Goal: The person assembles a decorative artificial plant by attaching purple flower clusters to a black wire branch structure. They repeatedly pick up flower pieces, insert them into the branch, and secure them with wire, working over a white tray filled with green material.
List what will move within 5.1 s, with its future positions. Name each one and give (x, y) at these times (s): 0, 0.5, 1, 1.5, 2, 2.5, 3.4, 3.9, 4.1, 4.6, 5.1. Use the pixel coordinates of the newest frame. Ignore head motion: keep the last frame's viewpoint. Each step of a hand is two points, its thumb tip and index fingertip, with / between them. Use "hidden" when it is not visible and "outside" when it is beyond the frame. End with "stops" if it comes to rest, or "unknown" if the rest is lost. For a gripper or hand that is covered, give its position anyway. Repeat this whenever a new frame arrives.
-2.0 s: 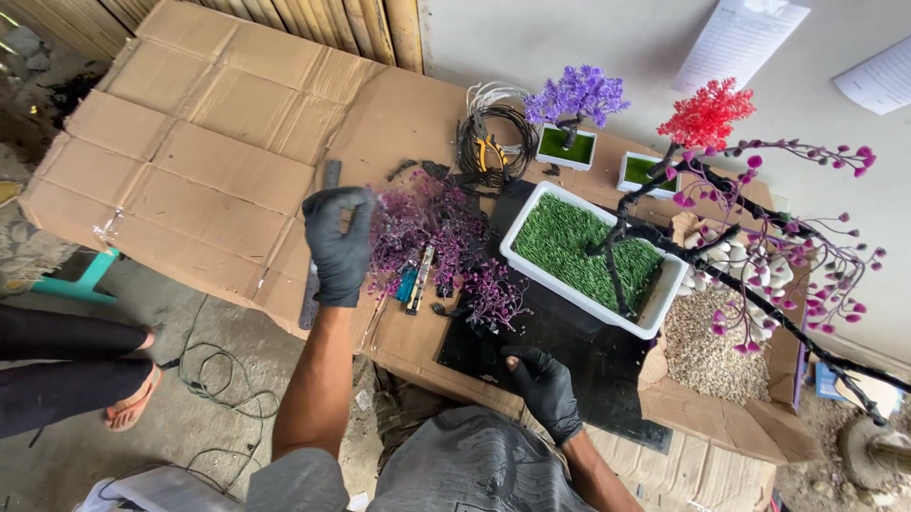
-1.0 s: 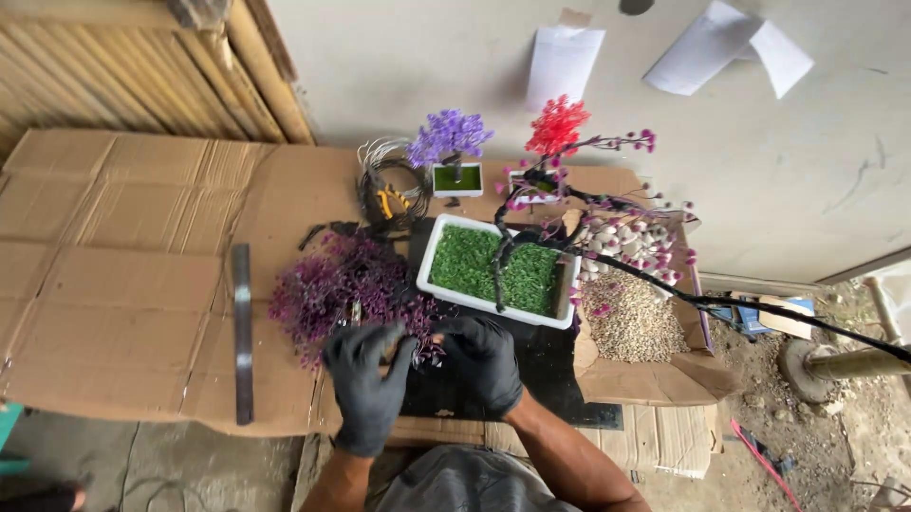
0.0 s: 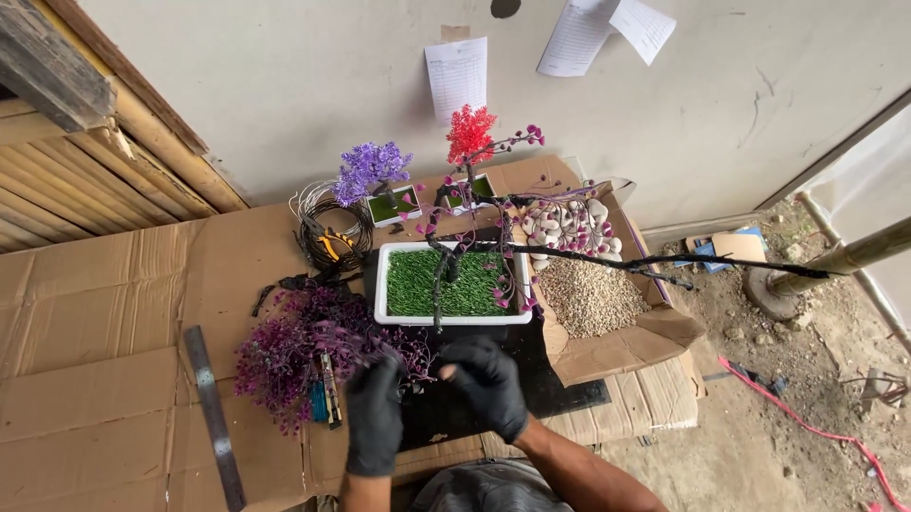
white tray with artificial grass and black branch tree: (453, 283) (448, 282) (461, 287) (470, 296) (472, 308) stops
purple flower sprig: hidden hidden hidden hidden (392, 373) (519, 371) (476, 166) (484, 163) (484, 163) (475, 165) (475, 169)
left hand: (395, 367)/(406, 360) (379, 285)/(375, 274) (384, 316)/(385, 307) (421, 368)/(422, 360) (425, 390)/(429, 385) (476, 362)/(458, 342) (453, 243)/(454, 231) (461, 239)/(459, 227) (459, 238)/(455, 225) (448, 231)/(441, 231) (455, 228)/(450, 228)
right hand: (444, 373)/(447, 353) (519, 311)/(519, 304) (541, 277)/(536, 272) (539, 265)/(535, 243) (550, 275)/(554, 256) (469, 379)/(484, 345) (458, 224)/(461, 223) (458, 221)/(464, 224) (451, 219)/(459, 226) (440, 222)/(451, 227) (440, 225)/(444, 223)

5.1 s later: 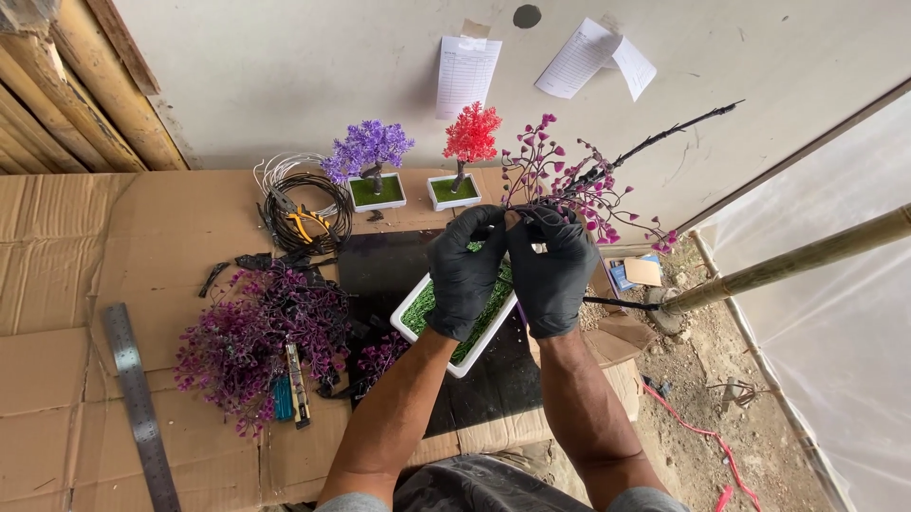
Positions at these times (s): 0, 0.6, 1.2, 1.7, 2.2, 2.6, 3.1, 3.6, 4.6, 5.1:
white tray with artificial grass and black branch tree: (460, 306) (460, 306) (460, 306) (460, 306) (468, 296) (459, 296) (453, 277) (454, 263) (466, 262) (466, 262)
purple flower sprig: (531, 159) (520, 176) (511, 200) (505, 111) stops
left hand: (514, 214)/(507, 213) (513, 227)/(498, 215) (510, 224)/(503, 212) (448, 286)/(446, 271) (443, 355)/(414, 334) (424, 354)/(408, 335) (400, 269)/(387, 267) (395, 240)/(382, 245) (377, 375)/(370, 368) (369, 354)/(362, 345)
right hand: (507, 208)/(515, 206) (504, 256)/(517, 238) (527, 395)/(521, 378) (556, 347)/(552, 333) (560, 266)/(559, 249) (504, 246)/(505, 254) (504, 249)/(512, 257) (513, 258)/(515, 256) (417, 358)/(418, 346) (442, 356)/(441, 352)

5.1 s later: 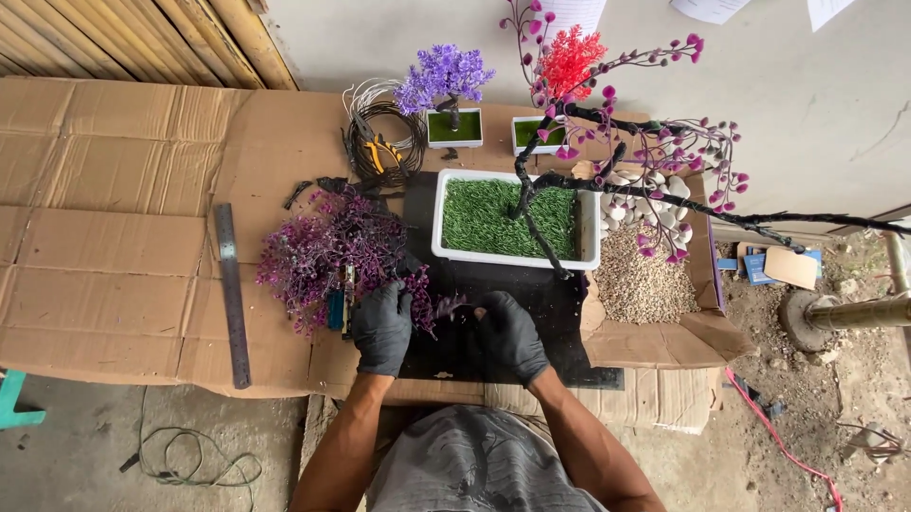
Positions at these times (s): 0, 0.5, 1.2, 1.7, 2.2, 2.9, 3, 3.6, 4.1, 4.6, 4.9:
purple flower sprig: (433, 306) (471, 279) (461, 295) (469, 283) (463, 305) stops
purple flower sprig: hidden hidden (418, 288) (423, 283) (426, 214) (471, 228) (455, 228) (401, 273) (420, 293) stops
small dark purple sprig: hidden hidden hidden hidden hidden hidden hidden hidden (497, 306) (540, 295) (540, 295)
left hand: (408, 292)/(403, 283) (411, 273)/(436, 273) (435, 297)/(433, 300) (404, 313)/(415, 314) (412, 251)/(419, 231) (471, 263)/(461, 249) (470, 271)/(460, 254) (407, 302)/(400, 297) (487, 333)/(483, 325) (482, 348)/(469, 324) (452, 329)/(449, 328)
right hand: (475, 311)/(475, 308) (489, 297)/(489, 296) (458, 319)/(471, 275) (480, 310)/(478, 298) (462, 324)/(471, 296) (467, 268)/(469, 269) (466, 276)/(467, 278) (459, 328)/(459, 315) (504, 343)/(503, 334) (512, 362)/(513, 358) (480, 342)/(482, 335)

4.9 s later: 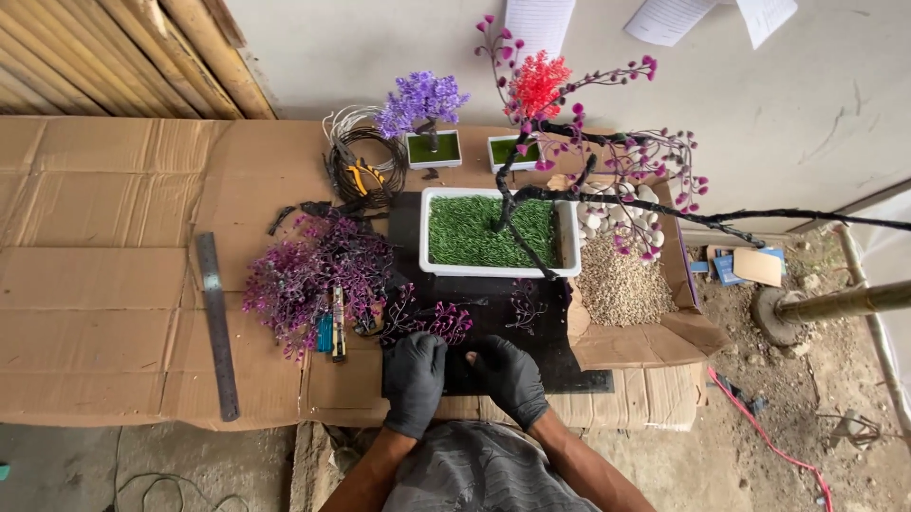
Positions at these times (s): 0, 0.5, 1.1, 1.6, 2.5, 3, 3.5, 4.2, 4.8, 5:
purple flower sprig: (448, 323) (417, 292) (410, 289) (343, 281) (388, 273) (388, 284) (415, 239) (497, 140) (496, 132) (494, 131)
sparse purple flower sprig: hidden hidden (433, 286) (444, 284) (448, 343) stops
left hand: (441, 345)/(438, 344) (393, 309)/(398, 300) (401, 322)/(402, 308) (361, 307)/(367, 305) (414, 295)/(410, 291) (437, 306)/(435, 296) (459, 279)/(461, 277) (500, 137)/(491, 134) stops
right hand: (470, 355)/(471, 349) (433, 317)/(436, 302) (422, 305)/(427, 302) (440, 293)/(445, 294) (423, 313)/(426, 307) (441, 312)/(442, 307) (463, 300)/(466, 287) (486, 219)/(516, 187) (490, 214)/(503, 182) (490, 214)/(503, 183)

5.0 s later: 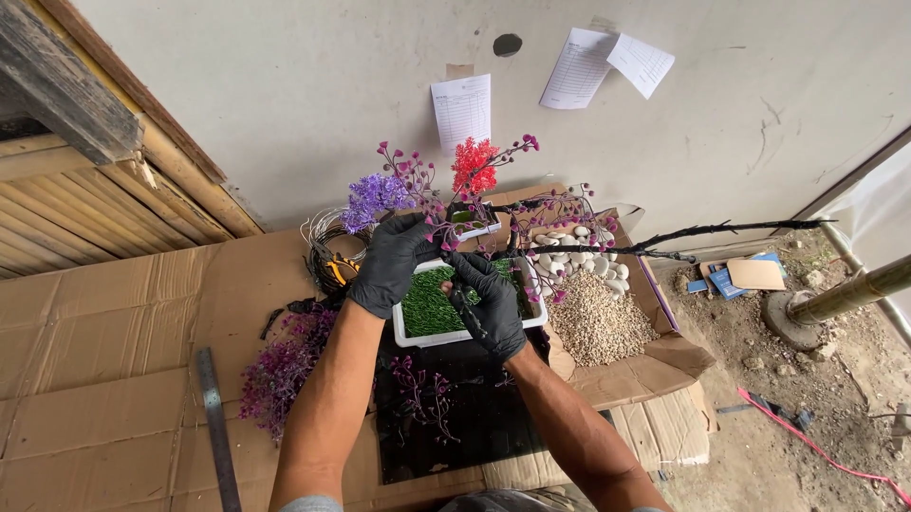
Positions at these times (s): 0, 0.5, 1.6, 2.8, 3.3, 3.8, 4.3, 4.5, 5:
purple flower sprig: (433, 210) (431, 210) (439, 207) (436, 205) (437, 205) (421, 183) stops
sparse purple flower sprig: (436, 405) (436, 405) (436, 405) (436, 405) (436, 405) (436, 405) (436, 405) (436, 405) (440, 380)
left hand: (439, 218)/(434, 214) (438, 224)/(432, 218) (446, 234)/(444, 230) (444, 229)/(439, 224) (444, 231)/(441, 225) (360, 344)/(356, 321) (415, 440)/(402, 416) (428, 434)/(424, 405) (424, 420)/(415, 402)
right hand: (437, 283)/(442, 254) (436, 283)/(441, 255) (440, 283)/(447, 254) (436, 291)/(448, 260) (438, 289)/(448, 257) (468, 396)/(470, 361) (452, 409)/(448, 385) (439, 399)/(427, 372) (449, 369)/(454, 368)

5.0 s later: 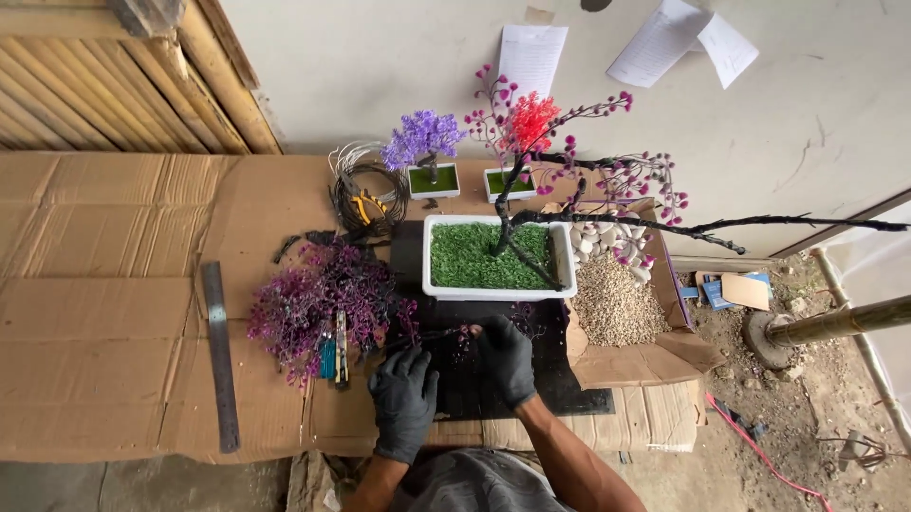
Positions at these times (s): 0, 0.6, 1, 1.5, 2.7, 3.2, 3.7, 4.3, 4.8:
purple flower sprig: (407, 321) (407, 321) (407, 321) (407, 321) (407, 321) (407, 321) (407, 321) (418, 325) (386, 307)
sparse purple flower sprig: (464, 337) (483, 328) (464, 315) (479, 298) (417, 316) (482, 365) (529, 339) (509, 335) (510, 340)
left hand: (437, 373)/(430, 355) (444, 356)/(444, 340) (436, 337)/(441, 326) (448, 344)/(451, 334) (444, 343)/(438, 337) (400, 364)/(391, 354) (420, 364)/(409, 360) (415, 359)/(412, 364) (395, 350)/(402, 349)
right hand: (473, 329)/(478, 329) (509, 311)/(498, 294) (466, 339)/(468, 328) (454, 323)/(454, 324) (441, 336)/(444, 336) (501, 394)/(505, 399) (531, 363)/(529, 366) (535, 361)/(530, 360) (511, 373)/(506, 356)

